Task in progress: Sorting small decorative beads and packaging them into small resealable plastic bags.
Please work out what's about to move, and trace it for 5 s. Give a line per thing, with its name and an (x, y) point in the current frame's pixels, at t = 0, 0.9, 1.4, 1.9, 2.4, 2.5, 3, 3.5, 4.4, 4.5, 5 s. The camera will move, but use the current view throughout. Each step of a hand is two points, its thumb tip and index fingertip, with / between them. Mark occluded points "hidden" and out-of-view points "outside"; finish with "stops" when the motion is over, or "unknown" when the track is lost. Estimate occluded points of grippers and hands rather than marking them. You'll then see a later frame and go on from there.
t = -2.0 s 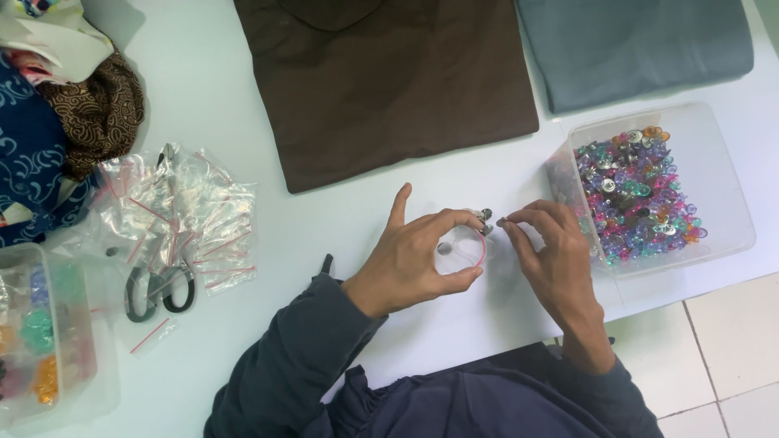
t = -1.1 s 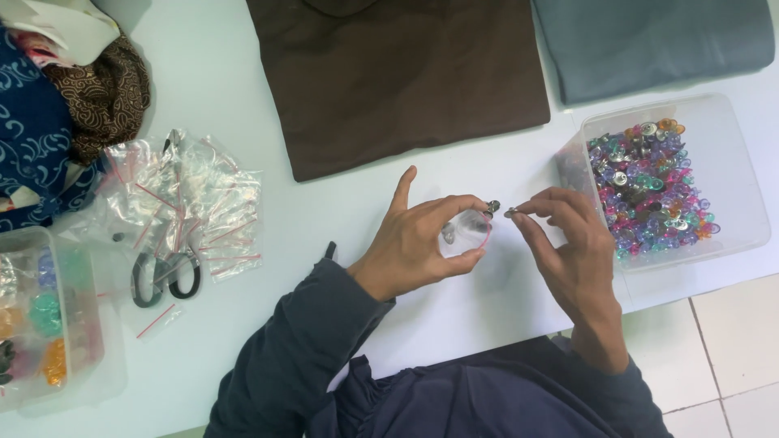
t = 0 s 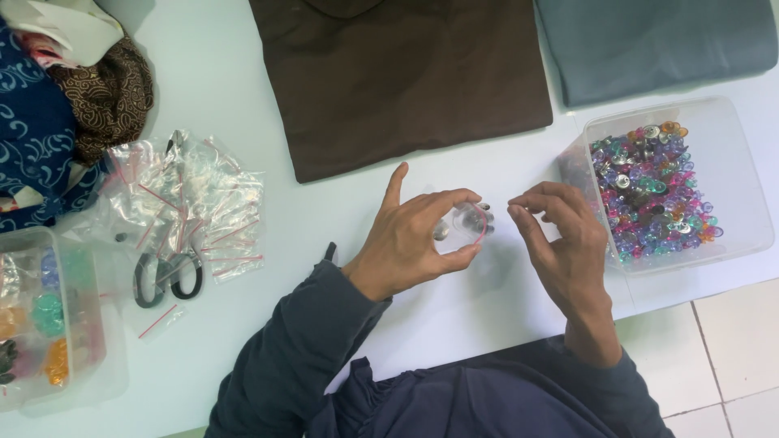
small clear zip bag with red seal: (464, 224) (458, 223) (452, 223) (450, 222) (449, 215) (453, 219) (454, 228) (456, 213) (470, 227) (464, 221) (469, 220)
left hand: (479, 249)/(476, 203) (474, 246)/(472, 194) (473, 247)/(468, 188) (467, 248)/(465, 198) (472, 244)/(467, 184) (476, 250)/(471, 189) (469, 251)/(467, 205) (478, 237)/(467, 177) (492, 253)/(484, 192) (483, 246)/(476, 194) (493, 246)/(482, 184)
right hand: (514, 206)/(514, 206) (495, 199)/(499, 191) (502, 204)/(507, 203) (491, 205)/(492, 194) (486, 239)/(491, 224) (486, 243)/(490, 233) (492, 221)/(491, 214) (487, 238)/(487, 231) (498, 216)/(493, 204) (501, 210)/(498, 203) (502, 213)/(500, 193)

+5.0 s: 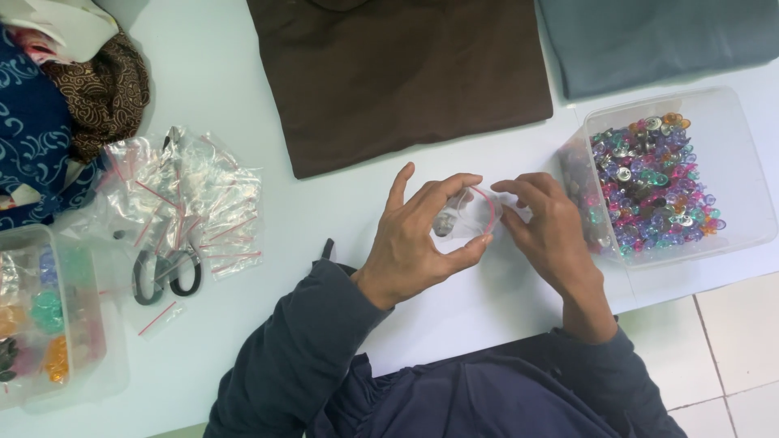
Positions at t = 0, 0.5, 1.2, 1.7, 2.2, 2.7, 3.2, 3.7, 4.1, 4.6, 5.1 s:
small clear zip bag with red seal: (465, 214) (466, 216) (482, 206) (462, 201) (471, 194) (481, 213) (470, 206) (458, 192) (472, 193) (465, 203) (470, 186)
left hand: (490, 241)/(478, 178) (492, 244)/(476, 184) (439, 223)/(446, 183) (460, 215)/(455, 214) (455, 196)/(458, 188) (458, 214)/(467, 199) (450, 208)/(455, 196) (448, 199)/(445, 198) (460, 215)/(450, 214) (454, 197)/(446, 219) (469, 210)/(464, 205)
right hand: (501, 208)/(498, 188) (489, 212)/(493, 197) (502, 208)/(501, 198) (483, 203)/(493, 146) (477, 215)/(477, 207) (480, 215)/(482, 198) (474, 206)/(473, 197) (467, 206)/(473, 195) (470, 205)/(471, 210) (482, 197)/(473, 192) (483, 197)/(476, 203)

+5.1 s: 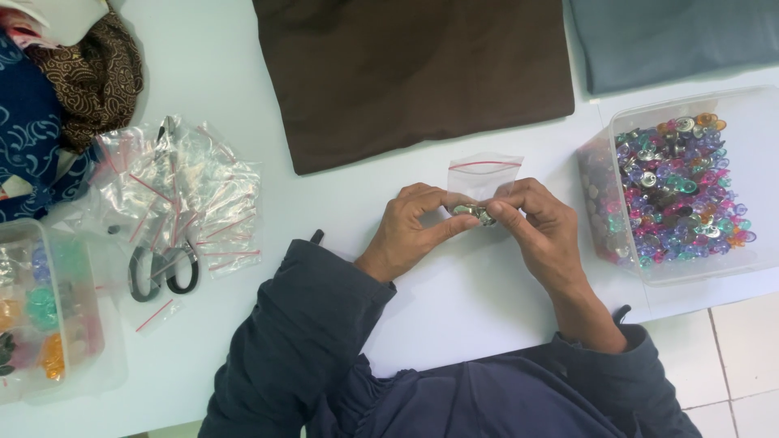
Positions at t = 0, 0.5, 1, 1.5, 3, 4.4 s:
small clear zip bag with red seal: (480, 191) (481, 213) (493, 204) (485, 215) (478, 191) (481, 201)
left hand: (478, 219)/(473, 212) (473, 218)/(467, 220) (482, 229)/(470, 224) (496, 250)/(484, 235) (464, 199)/(467, 202) (476, 214)/(467, 220)
right hand: (493, 203)/(486, 209) (482, 213)/(483, 207) (482, 209)/(480, 204) (481, 215)/(479, 212) (490, 199)/(486, 197) (492, 201)/(485, 212)

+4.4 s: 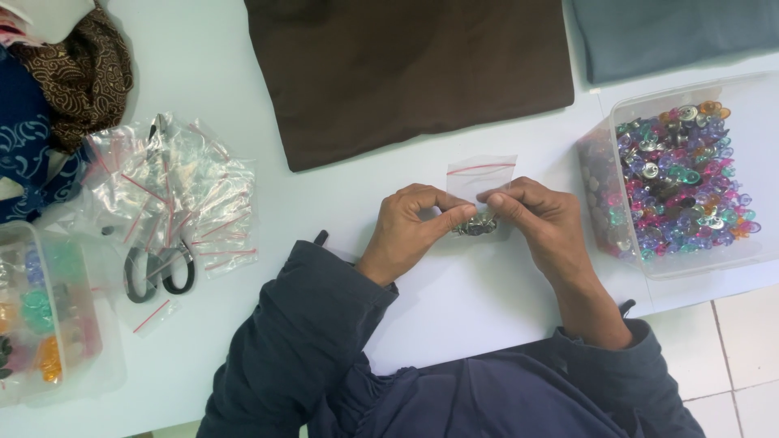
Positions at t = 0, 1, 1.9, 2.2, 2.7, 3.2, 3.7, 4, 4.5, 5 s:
left hand: (473, 209)/(464, 216) (473, 213)/(460, 223) (467, 203)/(463, 210) (462, 195)/(462, 193) (465, 200)/(464, 194) (464, 201)/(464, 199) (463, 202)/(461, 203) (468, 208)/(468, 208) (473, 216)/(470, 215) (464, 204)/(461, 201)
right hand: (489, 195)/(483, 206) (489, 194)/(485, 196) (493, 197)/(494, 198) (491, 199)/(490, 199) (503, 193)/(499, 191) (505, 195)/(499, 193) (505, 195)/(500, 196) (468, 224)/(470, 211) (456, 229)/(461, 225) (469, 218)/(468, 219)

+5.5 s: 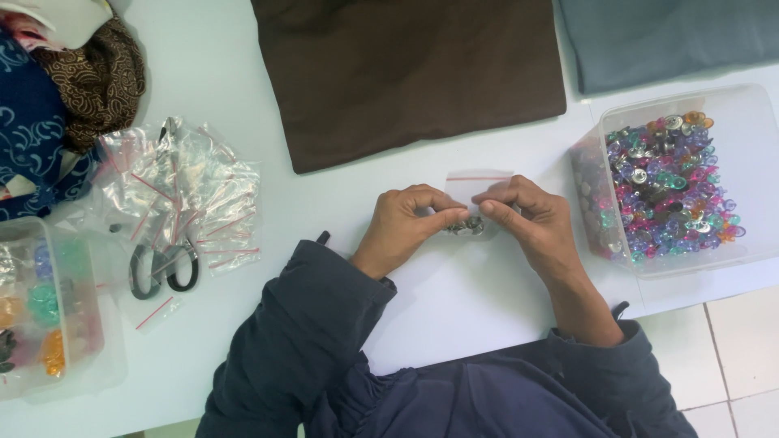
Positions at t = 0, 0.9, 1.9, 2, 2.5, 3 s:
small clear zip bag with red seal: (473, 203) (185, 288) (61, 329) (46, 332) outside outside
left hand: (470, 218)/(464, 216) (178, 304)/(197, 302) (30, 391)/(45, 368) outside outside (14, 334)/(11, 322)
right hand: (481, 203)/(477, 201) (175, 283)/(170, 253) (31, 292)/(6, 264) (21, 315)/outside outside outside

